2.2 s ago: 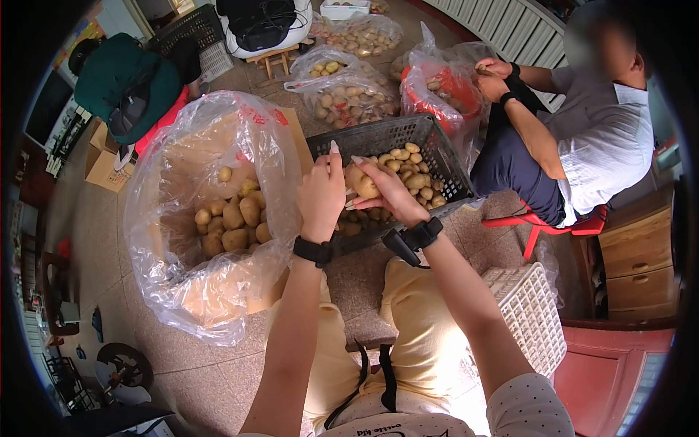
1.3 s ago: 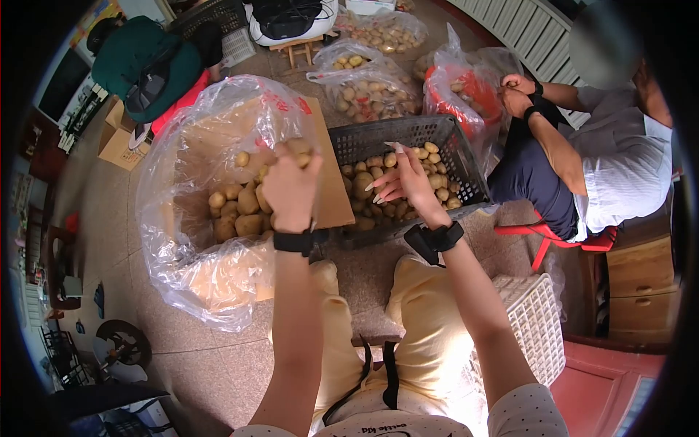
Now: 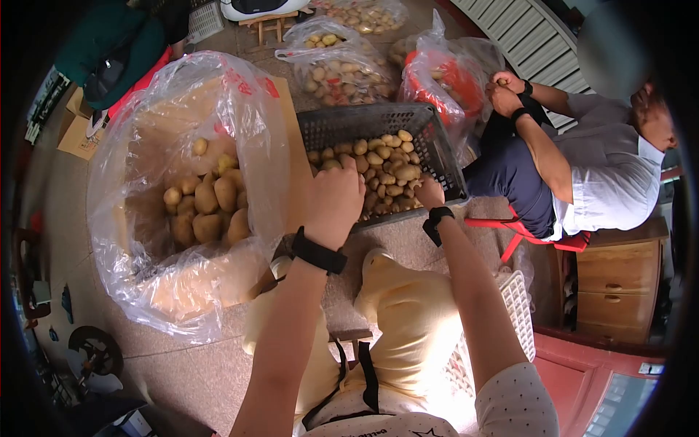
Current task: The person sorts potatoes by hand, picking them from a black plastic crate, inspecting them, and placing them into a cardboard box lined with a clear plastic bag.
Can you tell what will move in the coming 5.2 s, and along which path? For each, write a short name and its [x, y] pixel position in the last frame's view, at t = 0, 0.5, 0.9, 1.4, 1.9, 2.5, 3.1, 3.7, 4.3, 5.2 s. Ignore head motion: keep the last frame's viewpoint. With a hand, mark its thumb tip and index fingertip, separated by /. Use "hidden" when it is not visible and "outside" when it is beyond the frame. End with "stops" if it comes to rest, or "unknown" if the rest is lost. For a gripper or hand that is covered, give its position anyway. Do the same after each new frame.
large yellow-brown potato: [406, 173] hidden hidden hidden [367, 142] [357, 187] [371, 185] [374, 190] [368, 191] [378, 190]
left hand: [359, 180]/[348, 178] [365, 180]/[354, 173] [361, 172]/[351, 169] [358, 171]/[348, 168] [332, 152]/[323, 158] [328, 154]/[317, 154] [335, 156]/[325, 155] [340, 156]/[329, 160] [339, 158]/[328, 166] [343, 159]/[331, 168]
right hand: [416, 185]/[419, 179] [402, 177]/[403, 160] [400, 174]/[404, 155] [396, 168]/[406, 166] [378, 125]/[360, 139] [358, 165]/[347, 166] [373, 164]/[357, 165] [375, 173]/[361, 168] [368, 172]/[356, 170] [377, 173]/[368, 171]

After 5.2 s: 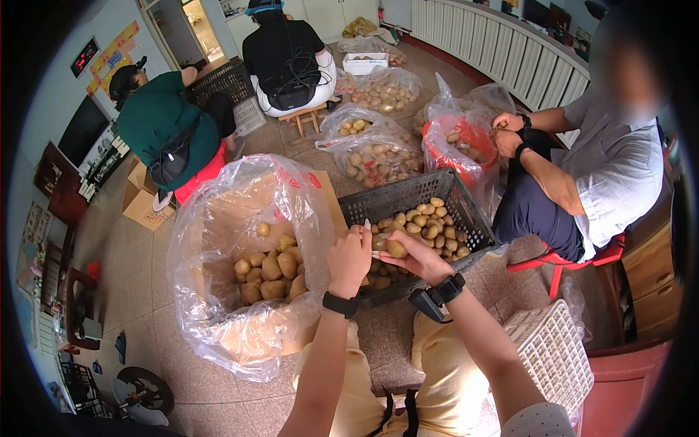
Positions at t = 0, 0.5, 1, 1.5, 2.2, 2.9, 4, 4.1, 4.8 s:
large yellow-brown potato: [395, 247] [396, 246] [393, 245] [390, 246] [389, 244] [383, 237] [362, 230] [361, 230] [367, 232]
left hand: [366, 228]/[361, 236] [366, 228]/[361, 236] [367, 228]/[361, 237] [369, 229]/[363, 237] [367, 227]/[362, 235] [376, 216]/[387, 234] [359, 210]/[364, 220] [357, 209]/[364, 220] [363, 211]/[368, 221]
right hand: [394, 235]/[389, 235] [392, 233]/[386, 234] [392, 234]/[386, 233] [390, 234]/[385, 234] [389, 230]/[383, 231] [389, 222]/[381, 229] [401, 218]/[389, 225] stops

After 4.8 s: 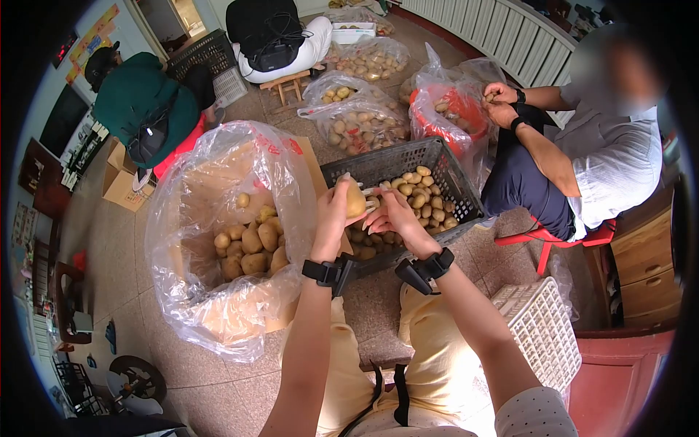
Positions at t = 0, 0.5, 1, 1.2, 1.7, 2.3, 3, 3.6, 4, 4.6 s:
left hand: [347, 177]/[353, 187] [355, 177]/[359, 187] [328, 175]/[349, 181] [328, 175]/[346, 180] [338, 174]/[353, 181] [357, 179]/[365, 190] [362, 181]/[368, 187] [348, 177]/[360, 185] [355, 179]/[365, 187] [372, 191]/[363, 196]

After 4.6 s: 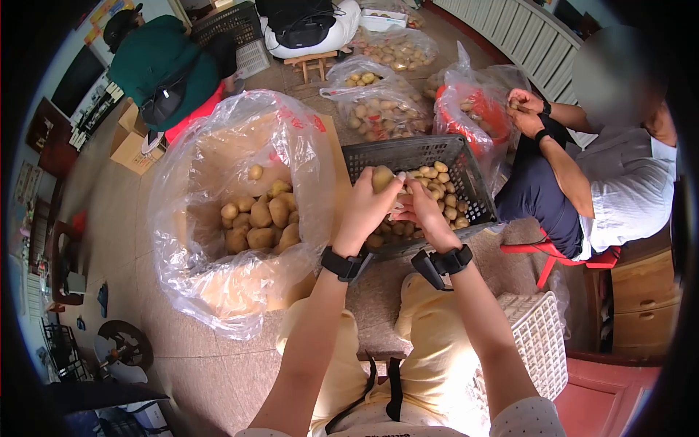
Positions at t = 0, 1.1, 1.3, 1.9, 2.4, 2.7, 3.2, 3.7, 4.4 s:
large yellow-brown potato: [381, 180] [263, 215] [266, 218] [273, 227] stops
left hand: [400, 178]/[388, 182] [284, 210]/[280, 208] [303, 180]/[296, 179] [396, 177]/[388, 186] [389, 171]/[381, 180] [384, 165]/[376, 174] [379, 153]/[374, 160] [385, 159]/[379, 163] [385, 163]/[379, 167]
right hand: [413, 179]/[397, 184] [427, 174]/[409, 177] [438, 176]/[424, 181] [429, 209]/[433, 218] [426, 218]/[432, 219] [423, 220]/[429, 220] [424, 198]/[432, 199] [428, 194]/[444, 192] [423, 184]/[435, 176]

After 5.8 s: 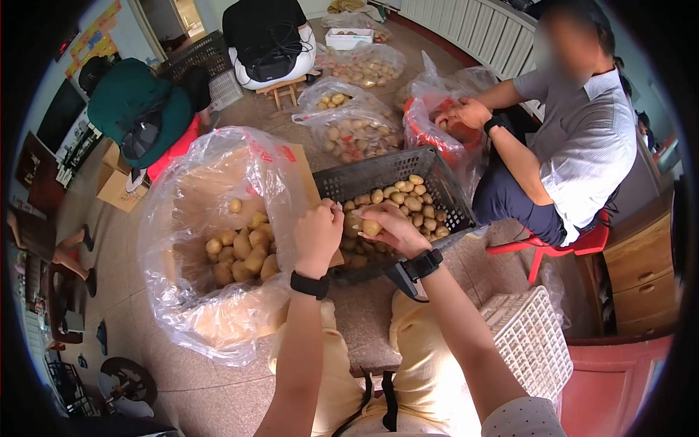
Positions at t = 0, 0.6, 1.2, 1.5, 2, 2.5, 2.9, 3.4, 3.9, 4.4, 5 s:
medium oval potato: [371, 226] [375, 225] [370, 215] [372, 219] [372, 220] [372, 212] [368, 215] [357, 210] [346, 204] [336, 205] [335, 205]
left hand: [338, 207]/[332, 209] [342, 209]/[335, 214] [343, 211]/[337, 215] [342, 211]/[336, 213] [343, 212]/[337, 214] [344, 211]/[337, 214] [342, 211]/[336, 213] [350, 202]/[344, 204] [360, 198]/[345, 210] [352, 202]/[334, 206] [350, 196]/[334, 206]
right hand: [364, 211]/[363, 211] [368, 213]/[374, 203] [370, 200]/[363, 203] [369, 202]/[363, 207] [364, 205]/[362, 207] [363, 209]/[362, 209] [365, 200]/[356, 208] [363, 194]/[344, 219] [365, 197]/[351, 237] [371, 193]/[354, 228] [371, 192]/[355, 227]

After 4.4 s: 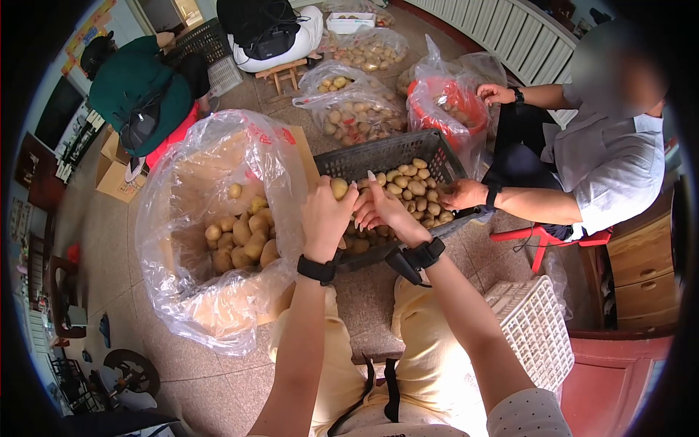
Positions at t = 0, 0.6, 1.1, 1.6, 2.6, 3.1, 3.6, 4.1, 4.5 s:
medium oval potato: [337, 188] [337, 188] [340, 192] [345, 195] [338, 195] [338, 190] [334, 189] [322, 186] [324, 193]
left hand: [355, 184]/[336, 189] [352, 179]/[336, 189] [357, 189]/[338, 195] [358, 194]/[337, 195] [353, 193]/[337, 194] [351, 187]/[335, 192] [350, 188]/[328, 189] [340, 174]/[331, 185] [322, 167]/[333, 178]
right hand: [374, 175]/[357, 212] [374, 174]/[358, 211] [375, 174]/[359, 210] [372, 179]/[358, 208] [370, 181]/[356, 208] [369, 183]/[354, 208] [369, 183]/[356, 207] [387, 173]/[369, 192] [391, 172]/[372, 189]

